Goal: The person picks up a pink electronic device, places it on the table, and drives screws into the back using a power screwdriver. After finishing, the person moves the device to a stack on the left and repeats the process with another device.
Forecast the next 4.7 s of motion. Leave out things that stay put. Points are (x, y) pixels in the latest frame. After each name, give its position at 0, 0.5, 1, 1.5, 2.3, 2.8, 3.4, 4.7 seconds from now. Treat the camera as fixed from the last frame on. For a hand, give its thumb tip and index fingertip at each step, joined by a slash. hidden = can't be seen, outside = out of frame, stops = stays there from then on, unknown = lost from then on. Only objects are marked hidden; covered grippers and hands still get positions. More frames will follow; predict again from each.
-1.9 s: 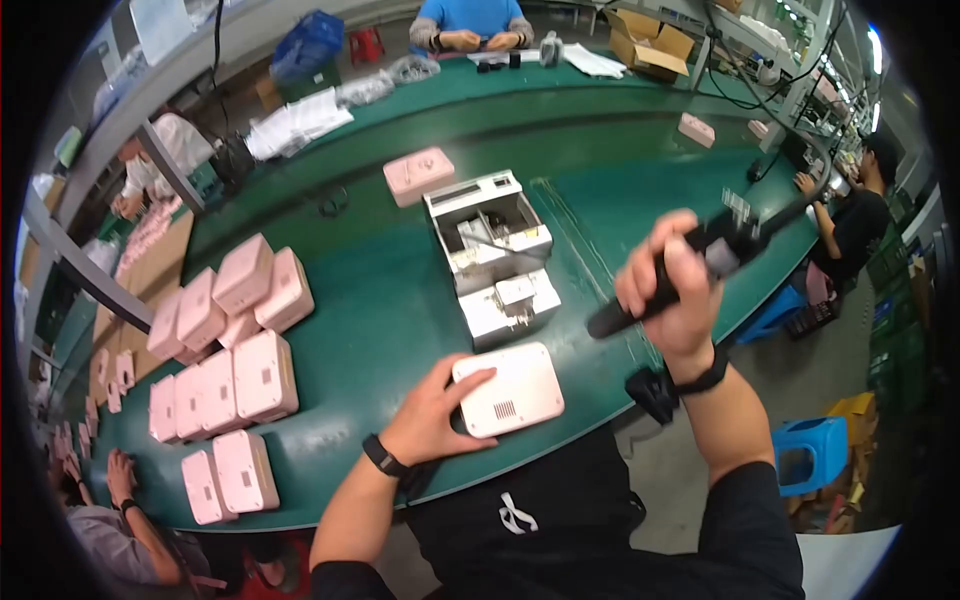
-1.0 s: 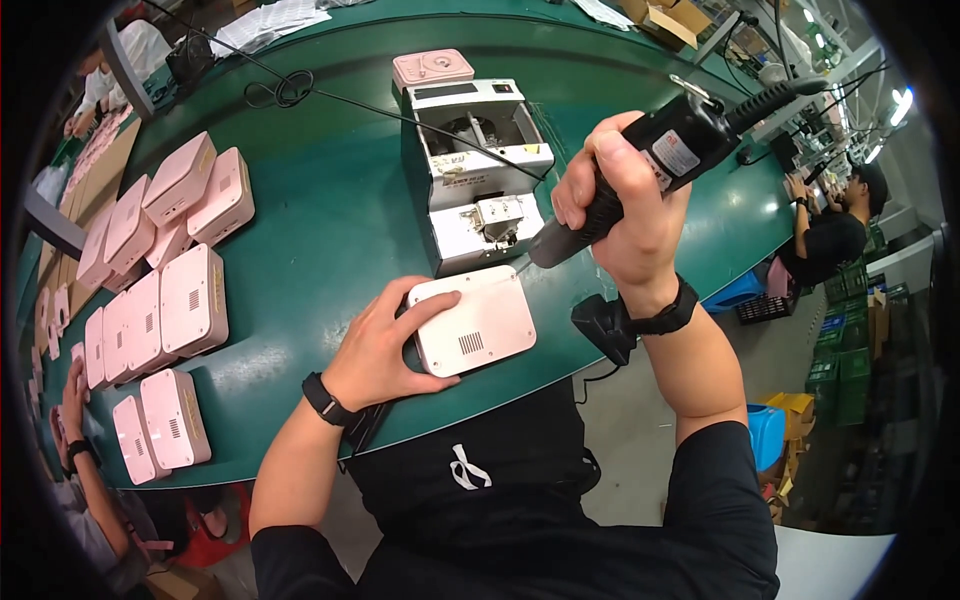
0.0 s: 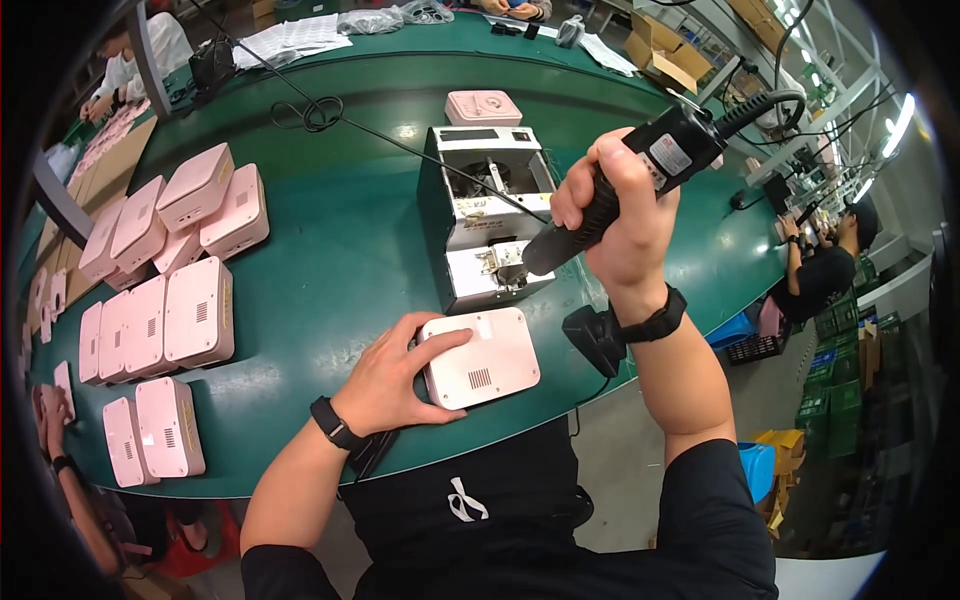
black power screwdriver: (627, 187) (590, 225) (586, 216) (616, 192) (521, 237) (626, 208) (660, 267) (627, 196)
right hand: (611, 146)/(595, 157) (567, 197)/(549, 198) (564, 194)/(553, 201) (585, 152)/(575, 163) (447, 246)/(461, 231) (596, 167)/(585, 167) (644, 231)/(621, 232) (608, 155)/(585, 166)

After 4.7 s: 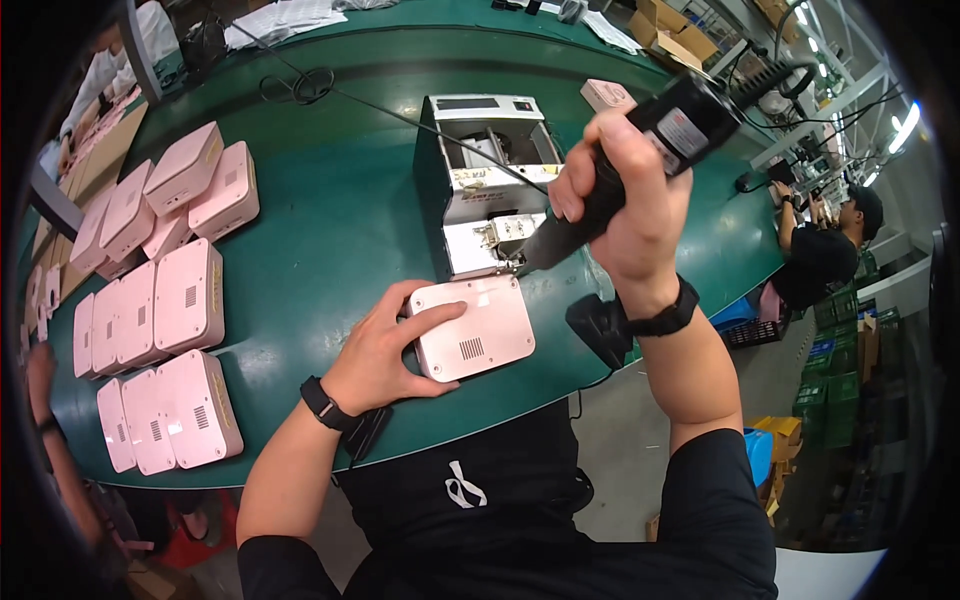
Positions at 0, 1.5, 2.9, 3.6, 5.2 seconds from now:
black power screwdriver: (638, 165) (652, 176) (522, 364) (495, 383) (668, 280)
pink electronic device: (471, 327) (468, 330) (467, 329) (466, 329) (451, 43)
left hand: (446, 383)/(461, 309) (452, 385)/(464, 308) (460, 376)/(469, 314) (457, 377)/(467, 315) (317, 214)/(309, 205)
right hand: (619, 121)/(592, 132) (655, 125)/(623, 124) (547, 392)/(538, 311) (487, 439)/(510, 341) (669, 251)/(660, 254)

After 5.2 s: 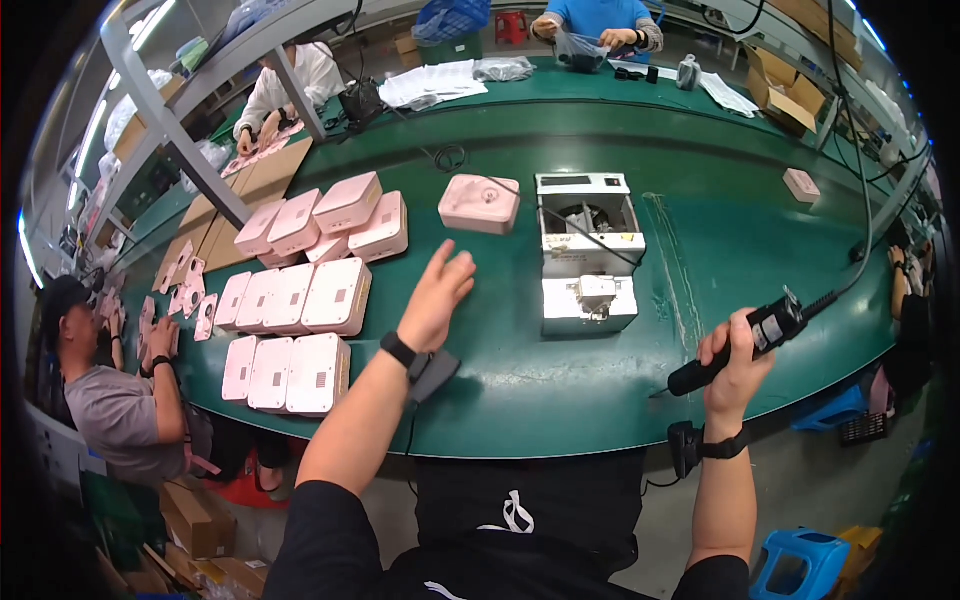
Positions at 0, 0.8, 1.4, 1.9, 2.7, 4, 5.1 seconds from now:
black power screwdriver: (738, 345) (741, 341) (737, 349) (721, 333) (673, 236) (691, 231) (648, 265)
pink electronic device: (318, 374) (379, 379) (532, 379) (537, 373) (566, 371) (576, 370) (580, 366)
left hand: (456, 256)/(454, 249) (390, 419)/(370, 368) (502, 426)/(525, 376) (514, 427)/(511, 355) (542, 418)/(564, 356) (549, 416)/(573, 355) (558, 411)/(580, 351)
right hand: (740, 315)/(735, 319) (742, 312)/(737, 317) (733, 321)/(727, 330) (690, 323)/(703, 317) (637, 210)/(643, 215) (648, 209)/(656, 209) (617, 247)/(626, 246)

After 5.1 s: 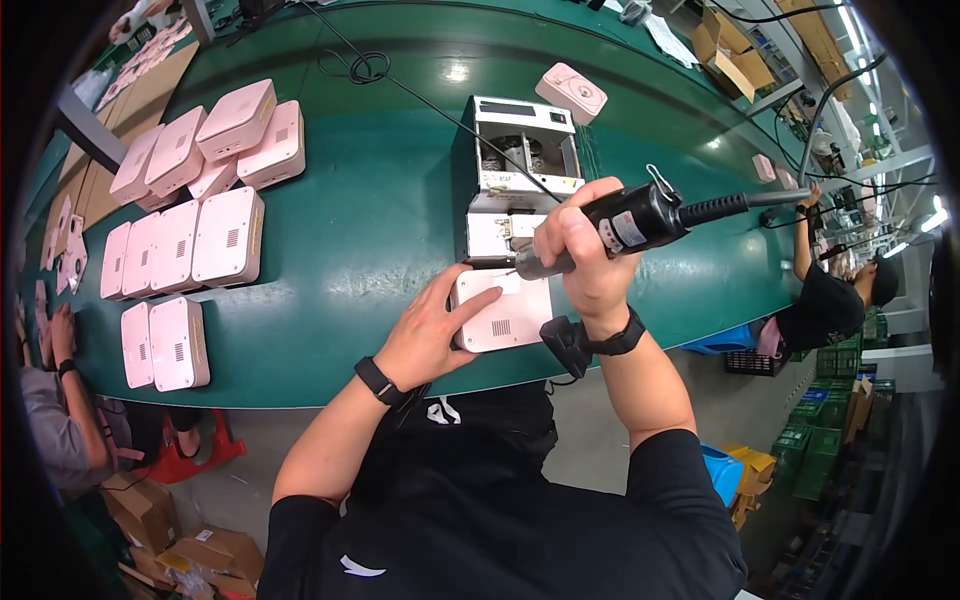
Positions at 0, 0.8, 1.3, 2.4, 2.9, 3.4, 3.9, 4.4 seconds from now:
black power screwdriver: (603, 234) (612, 241) (581, 239) (614, 301) (616, 278) (634, 228) (621, 324) (598, 337)
pink electronic device: (502, 309) (520, 310) (516, 312) (461, 310) (461, 309) (481, 308) stops
left hand: (477, 348)/(501, 292) (490, 349)/(521, 291) (492, 351)/(522, 295) (433, 349)/(454, 291) (433, 350)/(454, 292) (455, 348)/(477, 290) stops
right hand: (573, 211)/(579, 208) (568, 219)/(574, 207) (537, 223)/(546, 214) (594, 284)/(599, 270) (592, 263)/(597, 251) (616, 199)/(610, 195) (603, 321)/(598, 288) (565, 338)/(573, 304)

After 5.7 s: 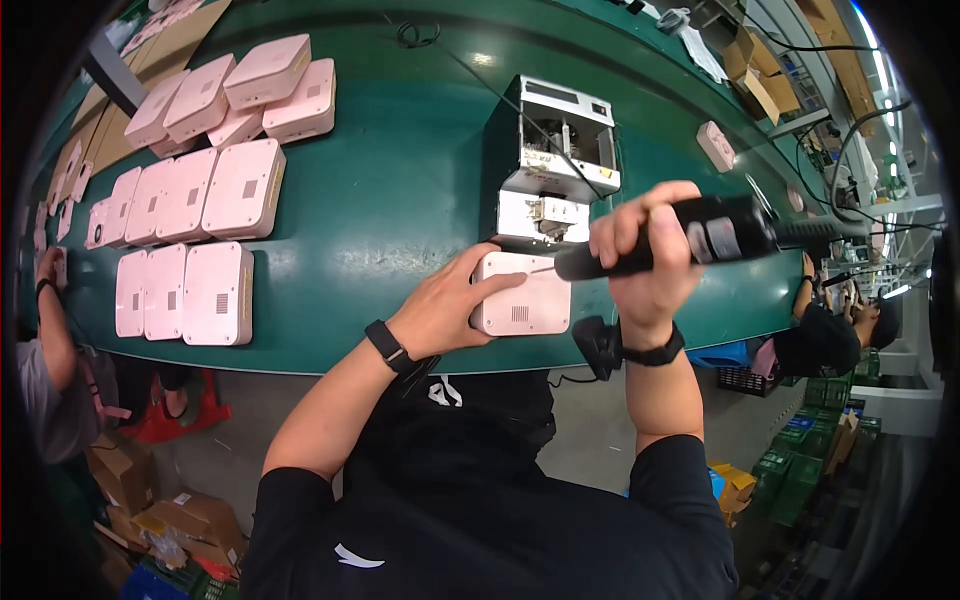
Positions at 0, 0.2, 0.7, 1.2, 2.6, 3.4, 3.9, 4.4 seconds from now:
black power screwdriver: (667, 240) (647, 313) (586, 348) (575, 347) (645, 314) (673, 284) (692, 278) (667, 195)
pink electronic device: (523, 294) (521, 291) (522, 293) (521, 290) (520, 34) stops
pink electronic device: (218, 294) (218, 294) (218, 294) (218, 294) (218, 294) (427, 321) (497, 301) (505, 297)
left hand: (490, 332)/(523, 276) (490, 332)/(523, 276) (499, 328)/(525, 279) (498, 324)/(525, 280) (397, 118)/(376, 89) (408, 370)/(428, 315) (475, 347)/(494, 281) (480, 339)/(504, 277)
right hand: (655, 209)/(647, 200) (644, 309)/(634, 266) (553, 360)/(574, 308) (539, 367)/(564, 315) (635, 291)/(649, 284) (675, 254)/(672, 254) (691, 249)/(690, 241) (648, 162)/(649, 158)

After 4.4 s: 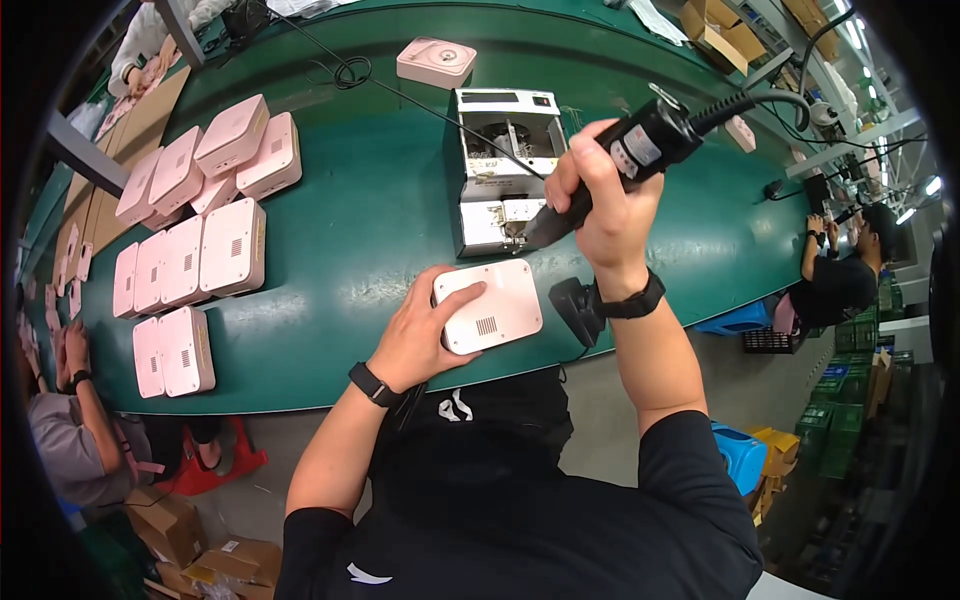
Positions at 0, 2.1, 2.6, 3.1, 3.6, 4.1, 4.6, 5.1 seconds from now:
black power screwdriver: (612, 172) (583, 201) (633, 196) (605, 208) (558, 221) (633, 186) (633, 221) (617, 283)
pink electronic device: (487, 306) (494, 297) (503, 297) (513, 295) (508, 297) (479, 306) (463, 296) (466, 297)
left hand: (473, 351)/(483, 287) (483, 339)/(493, 278) (490, 338)/(503, 278) (501, 335)/(513, 277) (501, 336)/(515, 284) (470, 351)/(479, 291) (454, 341)/(459, 279) (456, 339)/(462, 279)
right hand: (584, 145)/(586, 140) (546, 187)/(552, 183) (603, 165)/(604, 160) (574, 183)/(571, 174) (502, 216)/(520, 201) (599, 158)/(602, 150) (609, 195)/(607, 189) (586, 268)/(592, 254)

